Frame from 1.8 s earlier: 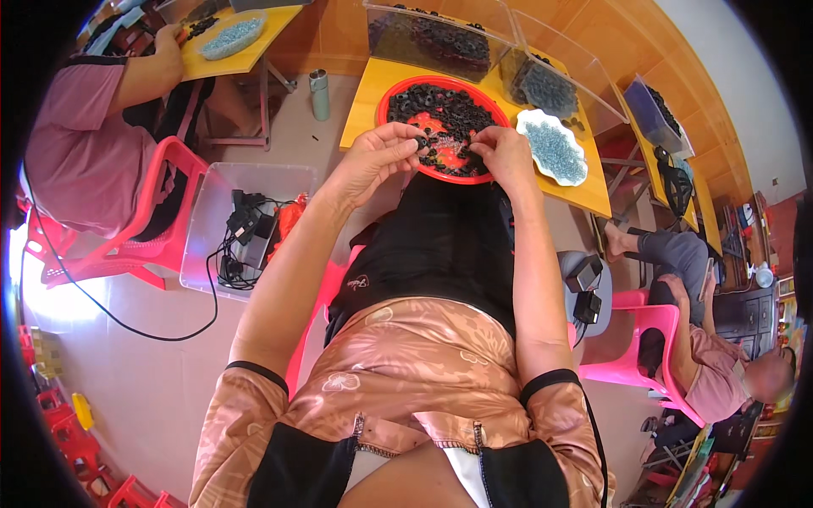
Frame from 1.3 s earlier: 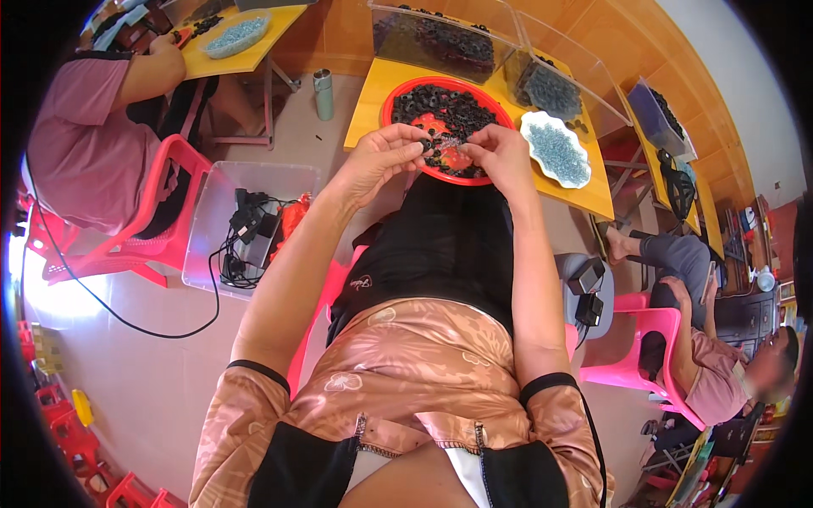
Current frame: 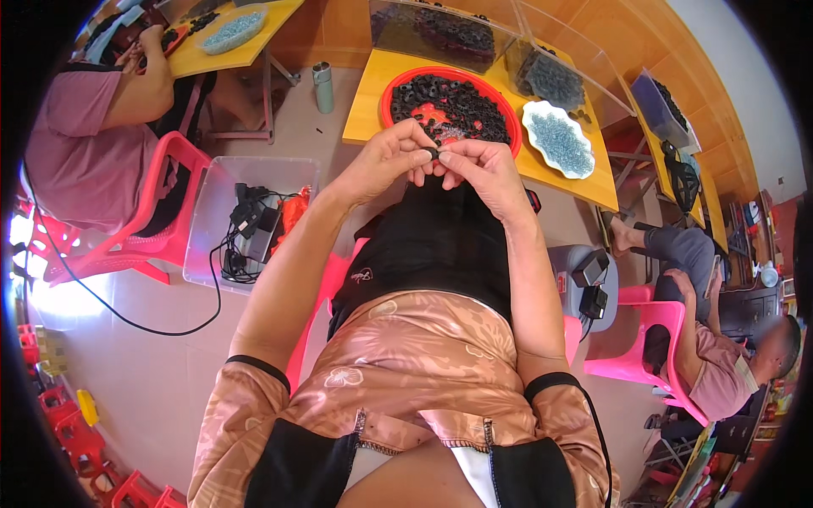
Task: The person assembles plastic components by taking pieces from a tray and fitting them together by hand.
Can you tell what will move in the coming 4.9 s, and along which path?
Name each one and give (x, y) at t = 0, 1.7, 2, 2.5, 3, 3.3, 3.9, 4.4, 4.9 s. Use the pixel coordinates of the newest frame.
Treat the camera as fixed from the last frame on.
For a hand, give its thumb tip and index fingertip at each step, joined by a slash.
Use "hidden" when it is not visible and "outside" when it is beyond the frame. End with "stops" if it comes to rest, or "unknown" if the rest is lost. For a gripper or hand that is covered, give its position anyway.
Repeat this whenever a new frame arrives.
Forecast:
small black plastic piece: (433, 152) hidden (593, 27) hidden hidden hidden hidden hidden hidden
small black plastic piece: hidden hidden hidden hidden hidden (415, 123) (413, 127) (425, 135) (432, 156)
left hand: (429, 153)/(430, 151) (435, 160)/(437, 155) (404, 129)/(404, 126) (395, 128)/(394, 124) (398, 130)/(398, 126) (413, 128)/(412, 120) (407, 128)/(411, 118) (417, 138)/(423, 126) (427, 155)/(430, 147)
right hand: (446, 155)/(439, 158) (477, 145)/(474, 146) (586, 36)/(584, 35) (434, 126)/(428, 118) (428, 135)/(425, 124) (421, 134)/(419, 125) (453, 144)/(450, 138) (448, 136)/(443, 131) (441, 154)/(438, 129)

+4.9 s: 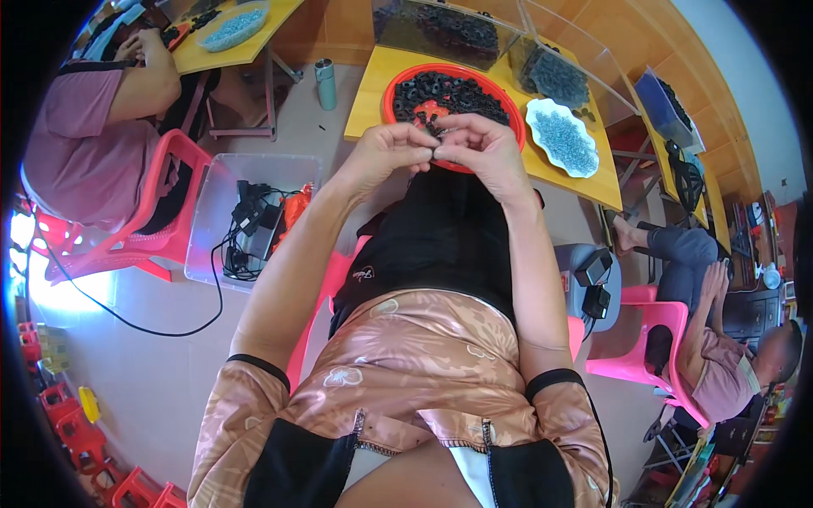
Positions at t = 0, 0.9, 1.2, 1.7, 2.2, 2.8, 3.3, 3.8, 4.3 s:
small black plastic piece: (433, 154) (436, 151) (436, 148) (430, 141) (424, 135) (427, 135) (427, 136) (439, 149) (439, 149)
small black plastic clip part: hidden hidden hidden hidden hidden hidden (483, 122) (452, 146) (447, 147)
left hand: (428, 152)/(431, 144) (429, 151)/(428, 145) (428, 149)/(429, 142) (419, 142)/(422, 136) (415, 135)/(417, 129) (419, 134)/(421, 129) (417, 135)/(421, 130) (431, 146)/(438, 141) (436, 151)/(437, 150)
right hand: (442, 151)/(439, 126) (445, 150)/(447, 139) (446, 151)/(446, 139) (432, 160)/(431, 136) (500, 137)/(501, 134) (480, 137)/(483, 129) (487, 123)/(482, 116) (453, 156)/(455, 126) (448, 154)/(446, 133)

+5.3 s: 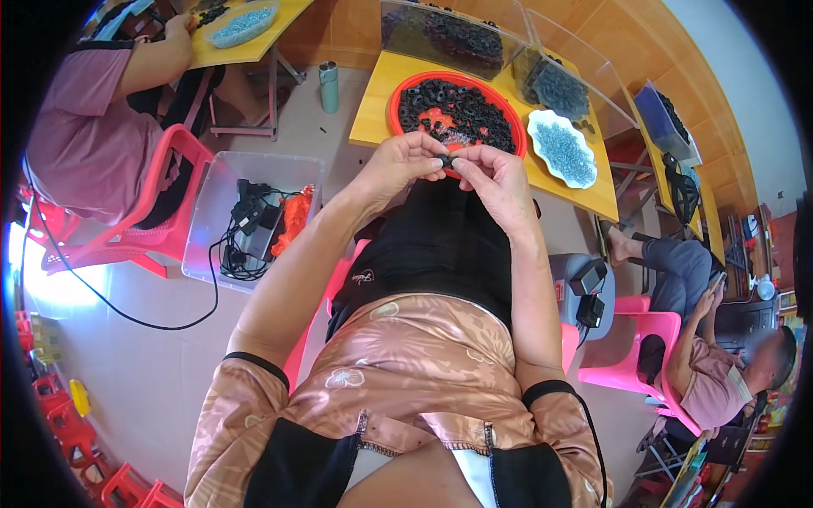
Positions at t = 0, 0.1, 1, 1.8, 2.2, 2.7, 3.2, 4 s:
small black plastic piece: (446, 160) (445, 160) (445, 160) (449, 169) (452, 177) (592, 47) hidden hidden
left hand: (442, 165)/(445, 154) (441, 163)/(446, 153) (440, 159)/(443, 153) (442, 170)/(444, 165) (450, 178)/(452, 177) (418, 140)/(416, 133) (398, 132)/(398, 128) (400, 131)/(399, 128)
right hand: (459, 162)/(454, 159) (459, 161)/(455, 158) (455, 165)/(449, 166) (459, 174)/(456, 175) (459, 180)/(457, 180) (596, 62)/(590, 66) (453, 122)/(453, 121) (445, 116)/(445, 111)

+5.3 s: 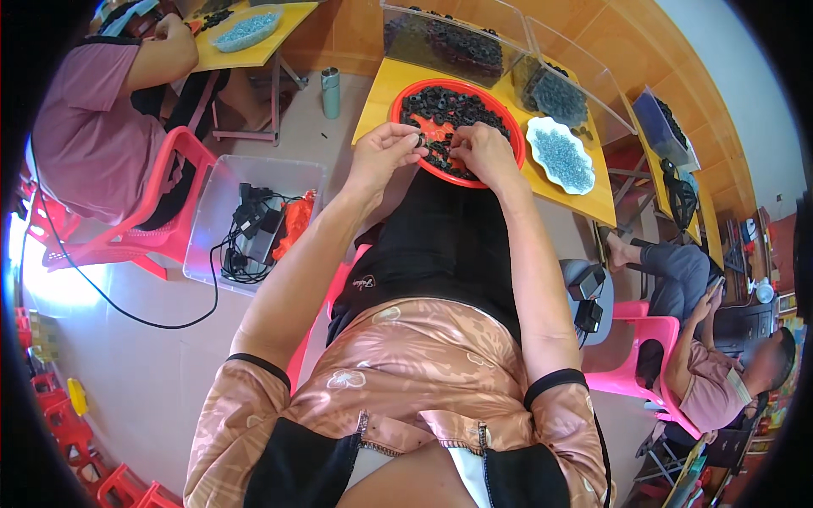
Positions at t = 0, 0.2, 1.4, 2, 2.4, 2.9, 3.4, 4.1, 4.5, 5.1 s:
small black plastic piece: (420, 140) (420, 141) (436, 150) (437, 141) (436, 141) (437, 149) (437, 149) (440, 162) (425, 140) (427, 142)
left hand: (415, 136)/(415, 132) (414, 138)/(415, 135) (433, 149)/(436, 145) (432, 145)/(434, 145) (430, 141)/(431, 141) (430, 144)/(433, 145) (432, 147)/(435, 137) (431, 160)/(435, 148) (415, 140)/(423, 130) (416, 142)/(424, 134)
right hand: (457, 152)/(460, 146) (455, 147)/(457, 139) (448, 151)/(445, 135) (455, 152)/(454, 135) (452, 150)/(449, 147) (449, 150)/(448, 138) (464, 143)/(462, 143) (449, 167)/(450, 161) (466, 133)/(466, 125) (455, 131)/(451, 129)

